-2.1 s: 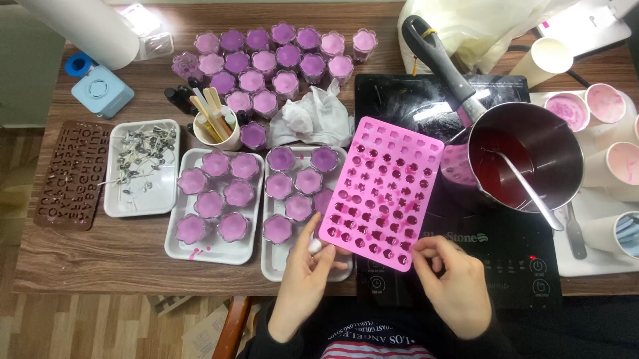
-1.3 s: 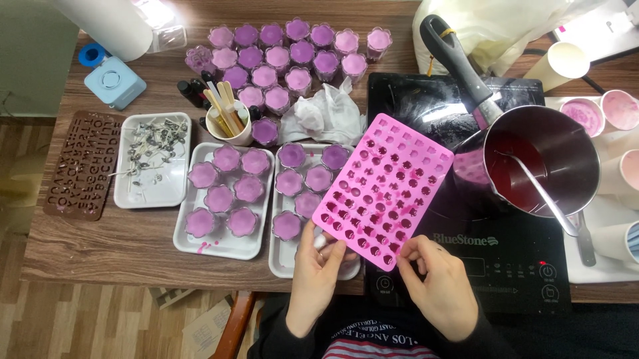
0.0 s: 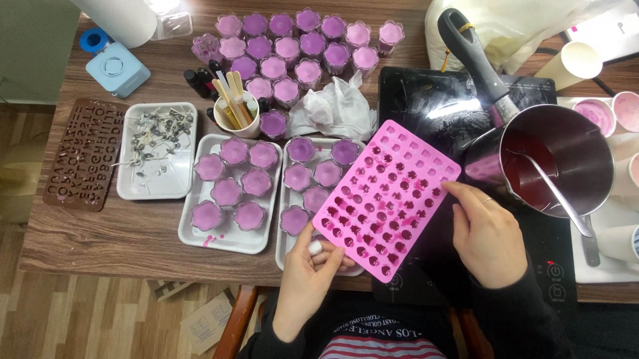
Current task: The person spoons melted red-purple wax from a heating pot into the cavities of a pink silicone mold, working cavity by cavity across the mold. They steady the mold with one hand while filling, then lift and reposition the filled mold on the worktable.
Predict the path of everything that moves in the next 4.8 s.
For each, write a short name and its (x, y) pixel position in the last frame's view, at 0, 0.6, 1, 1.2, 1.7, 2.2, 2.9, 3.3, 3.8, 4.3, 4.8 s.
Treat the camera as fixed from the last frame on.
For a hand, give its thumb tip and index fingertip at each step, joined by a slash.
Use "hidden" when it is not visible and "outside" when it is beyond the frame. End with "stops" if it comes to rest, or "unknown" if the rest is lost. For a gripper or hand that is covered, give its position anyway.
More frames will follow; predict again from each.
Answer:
pink silicone mold: (387, 200) (388, 206) (396, 213) (400, 216) (409, 220) (408, 225) (413, 235) (421, 229) (428, 223) (431, 216) (431, 209)
left hand: (341, 250)/(328, 214) (336, 249)/(327, 215) (336, 248)/(325, 209) (337, 245)/(328, 208) (340, 232)/(335, 202) (336, 225)/(334, 199) (346, 211)/(348, 187) (360, 192)/(362, 170) (373, 170)/(377, 154) (387, 151)/(392, 138) (402, 139)/(407, 129)
right hand: (457, 205)/(449, 182) (459, 214)/(452, 193) (467, 229)/(461, 209) (470, 237)/(465, 217) (476, 256)/(470, 239) (468, 268)/(466, 253) (455, 288)/(456, 276) (452, 292)/(455, 278) (444, 291)/(450, 280) (433, 288)/(435, 276) (422, 283)/(423, 273)

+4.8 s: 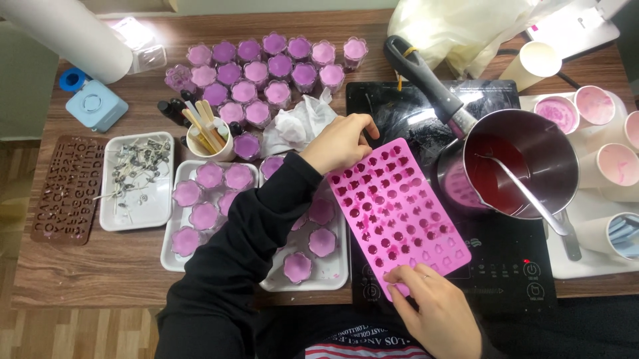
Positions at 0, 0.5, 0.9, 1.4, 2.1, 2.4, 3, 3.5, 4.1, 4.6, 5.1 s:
pink silicone mold: (397, 215) (395, 209) (396, 209) (394, 209) (392, 209) (393, 203) (391, 187) (383, 187) (389, 182) stops
long metal spoon: (523, 187) (523, 187) (523, 187) (523, 187) (523, 187) (523, 187) (520, 200) (517, 211) (536, 194) (537, 196) (515, 202)
left hand: (367, 147)/(371, 137) (376, 138)/(383, 129) (380, 140)/(384, 131) (377, 203)/(377, 179) (373, 290)/(370, 280) (365, 287)/(369, 276) (358, 267)/(366, 247) (393, 271)/(394, 259) (394, 263)/(392, 251) (410, 272)/(410, 256) (385, 257)/(384, 241)
right hand: (391, 290)/(392, 280) (377, 282)/(371, 262) (375, 278)/(371, 261) (380, 277)/(376, 262) (394, 285)/(391, 273) (392, 279)/(388, 264) (384, 259)/(385, 248) (542, 235)/(561, 235) (538, 198)/(548, 190) (576, 215)/(566, 209) (582, 229)/(565, 228)

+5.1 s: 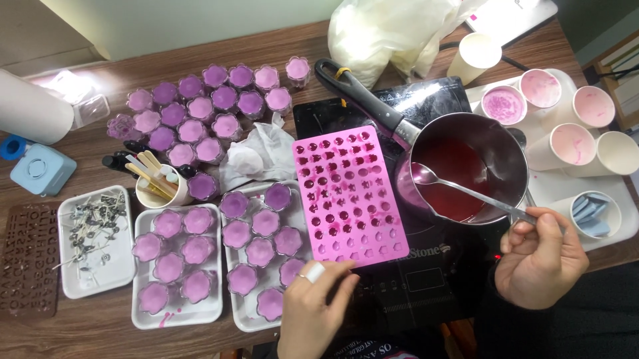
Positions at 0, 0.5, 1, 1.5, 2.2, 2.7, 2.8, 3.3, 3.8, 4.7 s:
long metal spoon: (480, 197) (485, 201) (412, 239) (397, 248) (397, 249) (396, 252) (396, 252) (396, 250) (395, 254) (406, 247)
left hand: (357, 280)/(354, 264) (346, 277)/(338, 263) (298, 265)/(276, 224) (291, 268)/(281, 220) (275, 268)/(270, 220) (270, 271)/(265, 221) (269, 272)/(263, 220) (269, 270)/(262, 220) stops
right hand: (547, 217)/(531, 218) (572, 229)/(547, 232) (487, 245)/(467, 247) (455, 246)/(440, 248) (453, 246)/(437, 248) (453, 249)/(439, 251) (454, 251)/(439, 253) (455, 247)/(438, 251) (454, 253)/(439, 255) (471, 241)/(453, 246)

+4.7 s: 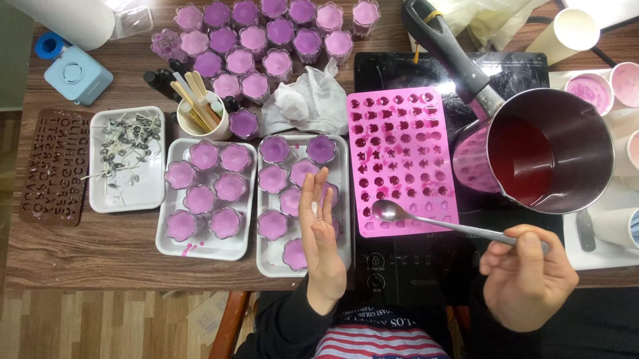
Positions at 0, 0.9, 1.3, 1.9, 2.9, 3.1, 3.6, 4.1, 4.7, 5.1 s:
long metal spoon: (455, 227) (454, 240) (450, 241) (558, 186) (556, 181) (555, 182) (527, 207) (458, 222) stops
left hand: (316, 223)/(309, 173) (317, 224)/(310, 174) (317, 224)/(310, 174) (326, 229)/(318, 176) (353, 228)/(343, 177) (348, 228)/(341, 177) (352, 222)/(341, 174) (351, 219)/(339, 175) (340, 223)/(332, 174) (334, 223)/(327, 174)
right hand: (530, 233)/(508, 235) (522, 248)/(505, 249) (518, 257)/(507, 255) (632, 227)/(601, 219) outside/(611, 230) outside/(609, 232) (621, 245)/(590, 251) (533, 233)/(511, 237) (518, 229)/(499, 228) (521, 232)/(500, 234)

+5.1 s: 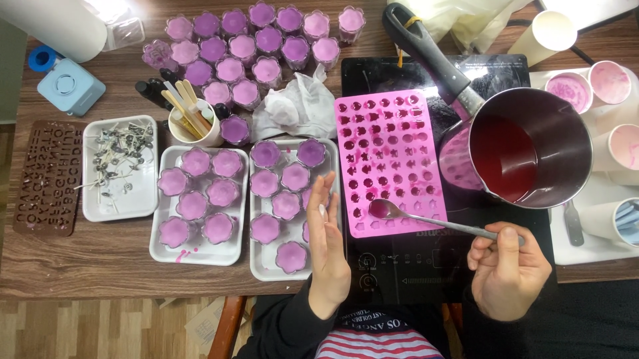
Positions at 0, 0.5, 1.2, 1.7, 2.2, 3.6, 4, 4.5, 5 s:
right hand: (510, 228)/(490, 231) (514, 229)/(491, 234) (519, 231)/(496, 235) (517, 229)/(494, 234) (514, 231)/(492, 236) (499, 224)/(478, 230) (503, 225)/(482, 231) (523, 228)/(500, 237) (524, 234)/(500, 239)

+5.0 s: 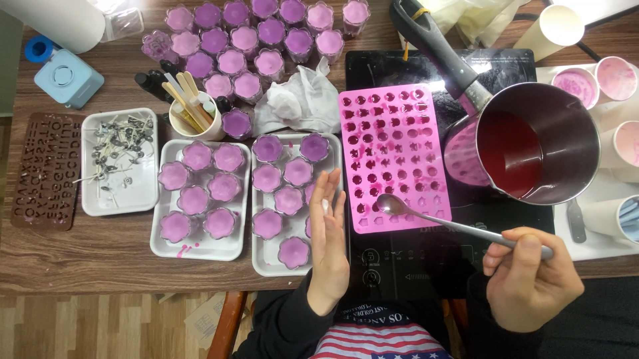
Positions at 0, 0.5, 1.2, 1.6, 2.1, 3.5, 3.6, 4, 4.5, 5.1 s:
long metal spoon: (459, 227) (545, 196) (541, 185) (539, 183) (544, 183) (461, 220) (460, 220) (463, 221) (466, 224) (469, 228)
right hand: (529, 233)/(504, 238) outside/(618, 228) (607, 192)/(578, 194) (614, 212)/(589, 217) (623, 217)/(594, 221) (530, 228)/(509, 232) (529, 227)/(508, 233) (531, 227)/(510, 234) (536, 231)/(513, 237) (536, 235)/(513, 239)

